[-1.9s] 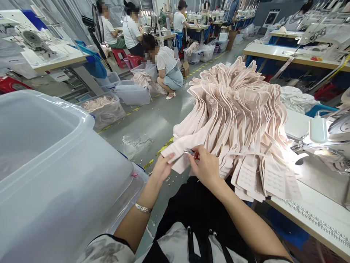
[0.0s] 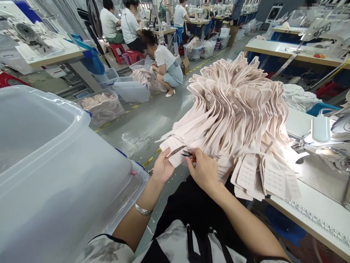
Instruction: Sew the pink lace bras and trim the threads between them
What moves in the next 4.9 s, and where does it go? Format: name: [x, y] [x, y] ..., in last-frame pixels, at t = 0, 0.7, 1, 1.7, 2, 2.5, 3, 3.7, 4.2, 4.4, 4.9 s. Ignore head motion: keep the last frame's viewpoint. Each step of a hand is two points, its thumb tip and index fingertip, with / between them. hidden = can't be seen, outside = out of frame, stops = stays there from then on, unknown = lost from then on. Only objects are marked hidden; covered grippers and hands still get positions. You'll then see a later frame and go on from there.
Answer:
red and black thread snips: [189, 155] [193, 157] [191, 154] [189, 154] [190, 152] [190, 156] [194, 155] [195, 152] [196, 152] [196, 153] [191, 156]
left hand: [171, 147]/[174, 139] [171, 147]/[174, 140] [176, 153]/[177, 145] [173, 149]/[178, 141] [189, 162]/[189, 153] [175, 151]/[177, 142] [181, 155]/[181, 146] [176, 151]/[180, 143] [191, 157]/[188, 148] [172, 140]/[173, 133] [176, 147]/[180, 143]
right hand: [188, 156]/[191, 153] [191, 156]/[194, 154] [191, 155]/[192, 155] [190, 156]/[193, 155] [191, 153]/[193, 153] [191, 157]/[194, 156] [192, 155]/[195, 154] [196, 152]/[198, 152] [195, 152]/[196, 152] [196, 154]/[198, 151] [191, 156]/[193, 155]

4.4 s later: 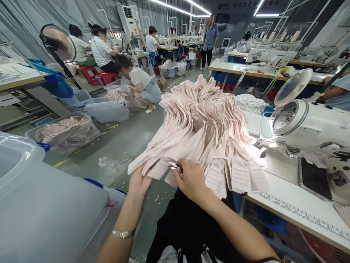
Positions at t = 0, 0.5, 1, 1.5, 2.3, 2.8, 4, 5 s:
red and black thread snips: [176, 167] [172, 170] [176, 168] [174, 167] [173, 169] [174, 171] [174, 171] [186, 176]
left hand: [152, 157]/[152, 150] [156, 164]/[160, 158] [156, 167]/[158, 159] [162, 170]/[165, 163] [158, 168]/[161, 158] [153, 165]/[154, 163] [157, 167]/[158, 156] [169, 172]/[170, 169]
right hand: [175, 167]/[178, 164] [172, 170]/[174, 168] [174, 169]/[178, 166] [174, 168]/[177, 167] [173, 169]/[175, 169] [172, 171]/[175, 168] [174, 172]/[178, 170] [187, 178]/[187, 173]

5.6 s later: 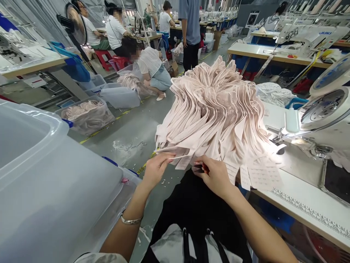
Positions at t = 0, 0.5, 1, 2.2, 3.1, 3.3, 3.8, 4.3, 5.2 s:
red and black thread snips: [199, 168] [189, 160] [187, 157] [190, 160] [198, 163] [192, 160] [197, 163] [193, 157] [198, 159]
left hand: [171, 158]/[175, 157] [163, 150]/[168, 142] [187, 166]/[187, 161] [193, 172]/[192, 162] [171, 155]/[179, 146] [172, 156]/[177, 147] [172, 157]/[178, 147] [191, 168]/[190, 157] [197, 173]/[197, 163]
right hand: [203, 168]/[196, 164] [187, 160]/[189, 158] [186, 157]/[189, 157] [190, 161]/[192, 161] [199, 164]/[199, 160] [192, 162]/[194, 158] [194, 163]/[199, 162] [193, 157]/[197, 158] [199, 160]/[202, 161]

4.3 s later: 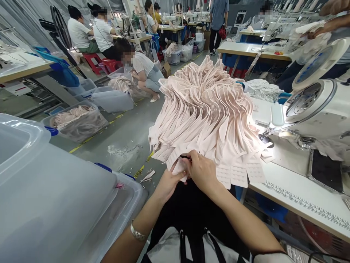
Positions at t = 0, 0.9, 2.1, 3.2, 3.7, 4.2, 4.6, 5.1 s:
red and black thread snips: [186, 156] [191, 158] [198, 164] [196, 163] [197, 164] [200, 161] [197, 163] [202, 162]
left hand: [184, 167]/[183, 157] [191, 171]/[190, 162] [170, 154]/[175, 147] [200, 172]/[198, 167] [180, 160]/[180, 150] [190, 167]/[189, 158] [180, 162]/[181, 151] [185, 158]/[186, 151]
right hand: [185, 156]/[190, 158] [191, 159]/[195, 160] [196, 164]/[200, 164] [197, 165]/[201, 164] [197, 164]/[200, 165] [199, 162]/[203, 161] [196, 163]/[200, 164] [201, 163]/[205, 162]

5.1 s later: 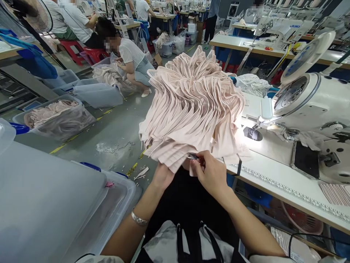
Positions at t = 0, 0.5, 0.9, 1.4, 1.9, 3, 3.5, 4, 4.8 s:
red and black thread snips: [195, 157] [192, 155] [199, 157] [220, 162] [236, 175] [204, 167] [222, 166] [213, 170] [231, 166]
left hand: [177, 154]/[178, 147] [171, 153]/[176, 146] [192, 165]/[186, 149] [179, 161]/[174, 147] [162, 148]/[170, 141] [191, 168]/[193, 170] [210, 172]/[208, 164] [196, 164]/[197, 157] [202, 160]/[205, 159]
right hand: [193, 158]/[197, 157] [192, 156]/[196, 157] [197, 159]/[200, 156] [221, 159]/[215, 162] [236, 168]/[225, 166] [203, 165]/[207, 168] [219, 167]/[221, 165] [212, 171]/[216, 169] [220, 173]/[229, 161]

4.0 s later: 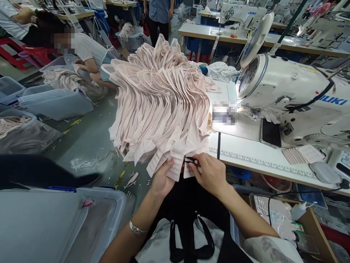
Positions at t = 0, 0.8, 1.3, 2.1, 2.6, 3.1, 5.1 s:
red and black thread snips: [192, 161] [209, 154] [209, 159] [197, 157] [214, 150] [209, 155] [265, 155]
left hand: [175, 159]/[176, 152] [180, 154]/[183, 152] [177, 153]/[179, 151] [170, 155]/[174, 149] [186, 159]/[184, 155] [195, 159]/[192, 159] unknown
right hand: [191, 162]/[195, 160] [200, 162]/[207, 149] [205, 159]/[207, 155] [198, 158]/[200, 156] [211, 151]/[213, 147] [213, 156]/[210, 154] unknown

